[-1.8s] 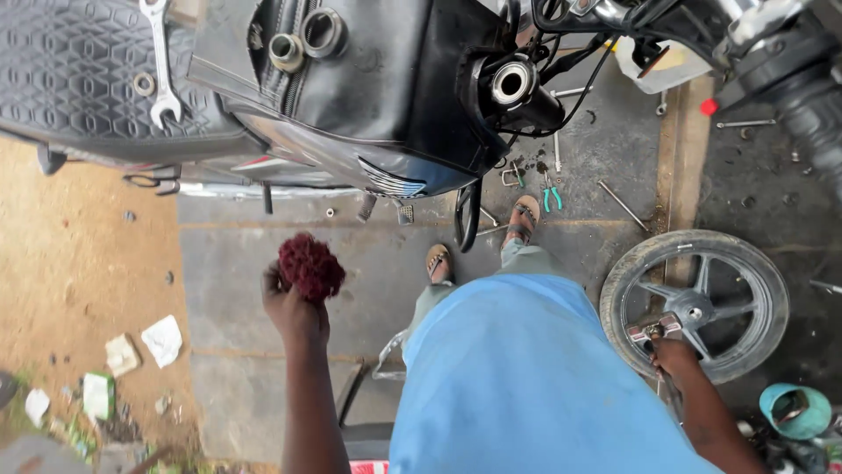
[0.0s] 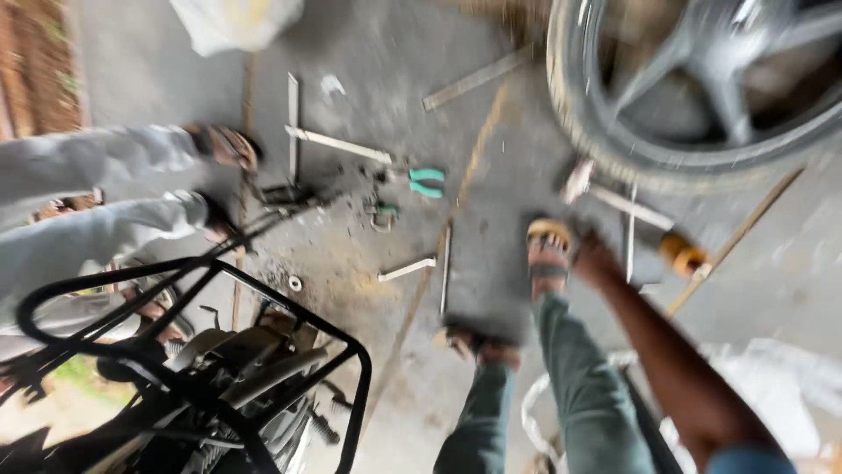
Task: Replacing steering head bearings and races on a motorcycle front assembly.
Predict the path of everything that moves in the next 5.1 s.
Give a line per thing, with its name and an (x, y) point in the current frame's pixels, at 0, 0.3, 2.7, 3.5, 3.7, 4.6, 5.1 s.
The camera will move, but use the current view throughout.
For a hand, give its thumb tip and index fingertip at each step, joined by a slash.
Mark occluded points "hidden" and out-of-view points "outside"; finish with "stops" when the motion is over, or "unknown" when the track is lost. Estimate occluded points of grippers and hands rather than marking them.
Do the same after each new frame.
steel T-handle socket wrench: (630, 240) (630, 240) (630, 240) (615, 277) hidden hidden hidden
right hand: (588, 230)/(586, 199) outside/(453, 466) (610, 316)/(617, 309) (632, 311)/(637, 303) (448, 190)/(444, 182) unknown

